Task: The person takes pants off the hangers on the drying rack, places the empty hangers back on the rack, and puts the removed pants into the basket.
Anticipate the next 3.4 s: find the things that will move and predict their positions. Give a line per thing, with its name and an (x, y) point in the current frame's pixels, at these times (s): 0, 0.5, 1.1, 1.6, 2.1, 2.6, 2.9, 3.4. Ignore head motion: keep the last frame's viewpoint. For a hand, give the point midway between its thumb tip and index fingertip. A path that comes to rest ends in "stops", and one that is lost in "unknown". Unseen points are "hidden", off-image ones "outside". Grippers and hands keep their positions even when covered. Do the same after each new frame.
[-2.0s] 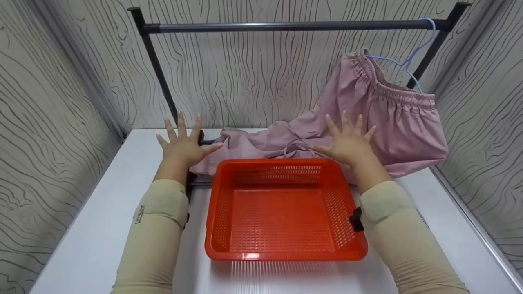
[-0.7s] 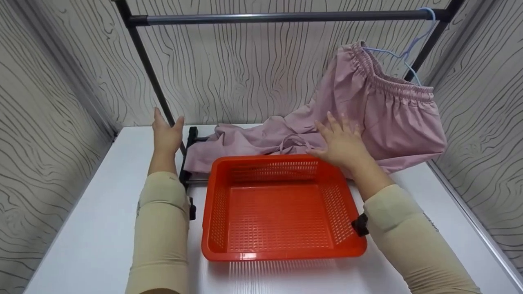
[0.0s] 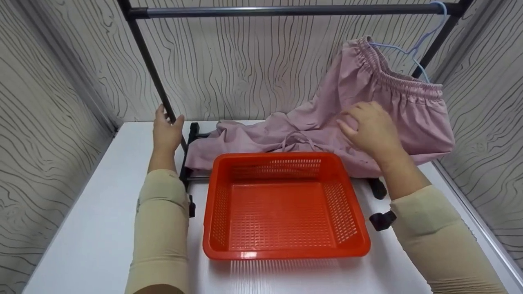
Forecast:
pink pants: (347, 106) (347, 106) (360, 117) (359, 116) (358, 115) (349, 115) (339, 117) (326, 116)
light blue wire hanger: (411, 56) (411, 56) (410, 55) (409, 55) (406, 52) (395, 48) (379, 50) (362, 48)
right hand: (347, 126) (430, 80) (433, 100) (430, 100) (429, 94) (423, 92) (412, 93) (398, 91)

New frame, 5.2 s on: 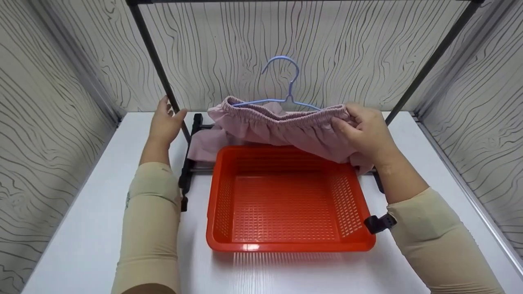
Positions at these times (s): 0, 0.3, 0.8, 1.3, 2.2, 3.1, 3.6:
left hand: (182, 109) (181, 107) (200, 106) (235, 114) (244, 124) (242, 122) (239, 118)
right hand: (343, 127) (342, 128) (341, 127) (341, 127) (342, 128) (349, 125) (358, 124)

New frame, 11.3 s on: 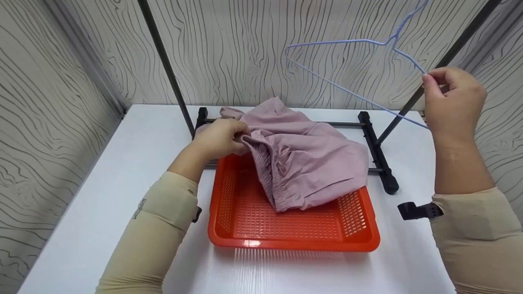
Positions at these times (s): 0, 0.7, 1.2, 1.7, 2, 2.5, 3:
light blue wire hanger: (380, 67) (407, 56) (416, 61) stops
left hand: (252, 151) (258, 177) (256, 180) (257, 180) (259, 177) (259, 156) (256, 131)
right hand: (430, 83) (447, 80) (448, 82) (449, 84) (453, 80) (424, 75) (392, 95)

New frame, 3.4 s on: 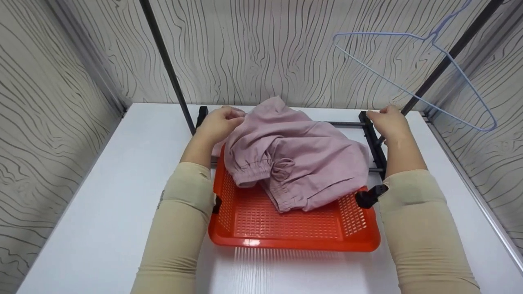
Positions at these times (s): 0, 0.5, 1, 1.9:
left hand: (249, 126) (248, 139) (247, 141) (243, 137)
right hand: (380, 117) (371, 145) (362, 148) (366, 138)

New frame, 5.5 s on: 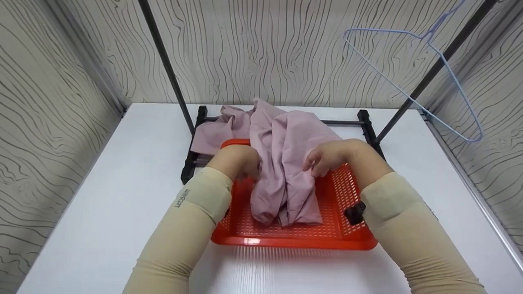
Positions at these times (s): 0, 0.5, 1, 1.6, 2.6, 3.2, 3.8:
left hand: (260, 186) (259, 168) (256, 142) (261, 140) (270, 146) (269, 141) (270, 126)
right hand: (315, 180) (323, 165) (334, 135) (338, 138) (320, 145) (321, 140) (333, 124)

